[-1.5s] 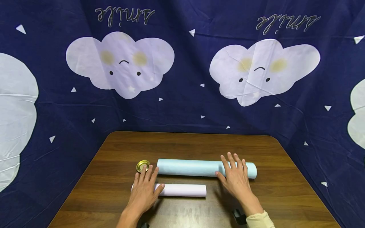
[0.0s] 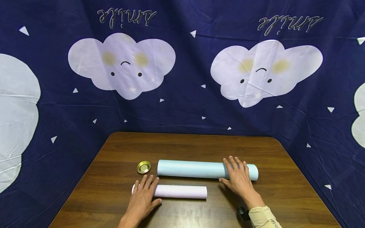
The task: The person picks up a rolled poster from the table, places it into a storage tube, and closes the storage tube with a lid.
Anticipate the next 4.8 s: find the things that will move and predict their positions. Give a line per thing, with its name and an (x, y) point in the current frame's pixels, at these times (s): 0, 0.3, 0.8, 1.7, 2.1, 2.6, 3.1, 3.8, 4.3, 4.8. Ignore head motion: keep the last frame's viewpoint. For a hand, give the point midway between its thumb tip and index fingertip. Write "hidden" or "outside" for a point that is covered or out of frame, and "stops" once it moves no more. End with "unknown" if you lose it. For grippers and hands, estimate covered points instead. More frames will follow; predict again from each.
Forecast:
rolled white poster: (170, 191) (170, 191) (170, 191) (170, 191) (170, 191) (169, 191) (168, 191) (162, 189) (155, 187) (144, 188)
light blue storage tube: (208, 170) (208, 170) (208, 170) (208, 170) (208, 170) (208, 170) (209, 171) (211, 170) (214, 167) (216, 166)
right hand: (222, 170) (223, 170) (222, 171) (222, 170) (222, 171) (222, 172) (224, 172) (226, 171) (229, 169) (232, 167)

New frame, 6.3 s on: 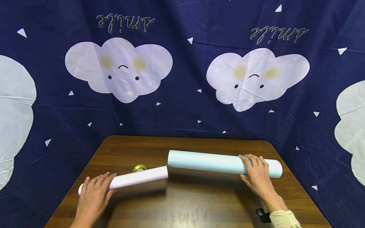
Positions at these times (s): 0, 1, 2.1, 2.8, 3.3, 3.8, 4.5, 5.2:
rolled white poster: (125, 181) (121, 172) (130, 169) (137, 169) (140, 168) (145, 168) (151, 169) (156, 171)
left hand: (116, 182) (113, 173) (119, 172) (127, 170) (131, 169) (140, 169) (148, 170) (156, 170)

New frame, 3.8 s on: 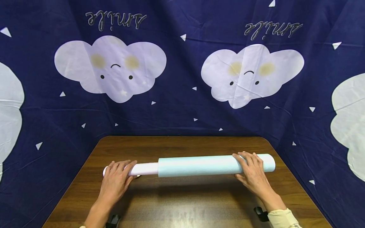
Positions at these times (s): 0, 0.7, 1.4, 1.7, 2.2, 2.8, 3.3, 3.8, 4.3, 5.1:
rolled white poster: (140, 169) (146, 170) (151, 171) (153, 171) (154, 172) (154, 171) (146, 170) stops
left hand: (135, 170) (143, 171) (152, 171) (155, 171) (157, 171) (157, 171) (140, 168) (128, 170) (127, 171) (130, 173)

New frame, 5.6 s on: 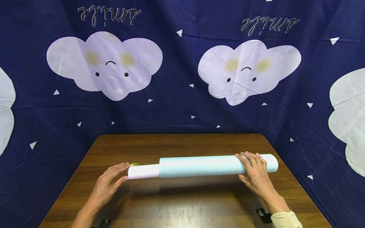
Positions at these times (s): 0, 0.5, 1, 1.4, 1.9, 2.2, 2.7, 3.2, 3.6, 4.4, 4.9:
rolled white poster: (144, 172) (146, 172) (146, 170) (146, 171) (147, 171) (148, 171) (151, 171) (155, 171) (157, 171) hidden hidden
left hand: (129, 173) (131, 173) (132, 174) (133, 173) (136, 173) (138, 172) (143, 172) (153, 172) (157, 172) (160, 172) (156, 170)

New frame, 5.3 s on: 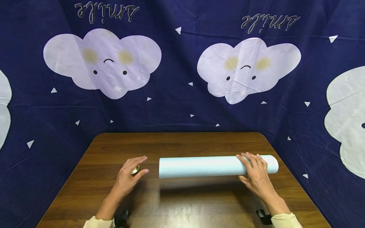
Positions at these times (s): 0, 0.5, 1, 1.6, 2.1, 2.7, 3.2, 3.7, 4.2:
round gold metal lid: (135, 169) (135, 169) (135, 169) (136, 167) (137, 167) (135, 169) (132, 168) (134, 167) (141, 166)
left hand: (147, 166) (138, 163) (135, 164) (137, 166) (136, 166) (135, 168) (133, 167) (137, 165) (141, 163)

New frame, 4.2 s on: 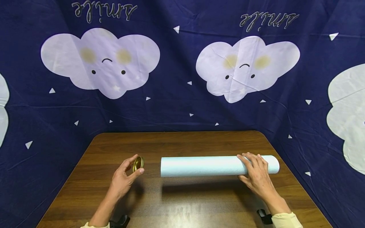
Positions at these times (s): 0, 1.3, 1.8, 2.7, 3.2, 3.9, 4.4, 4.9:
round gold metal lid: (138, 165) (157, 165) (159, 166) (160, 171) (159, 170) (160, 168) (158, 169) hidden
left hand: (140, 163) (156, 164) (159, 166) (159, 170) (160, 169) (161, 168) (154, 166) (156, 170)

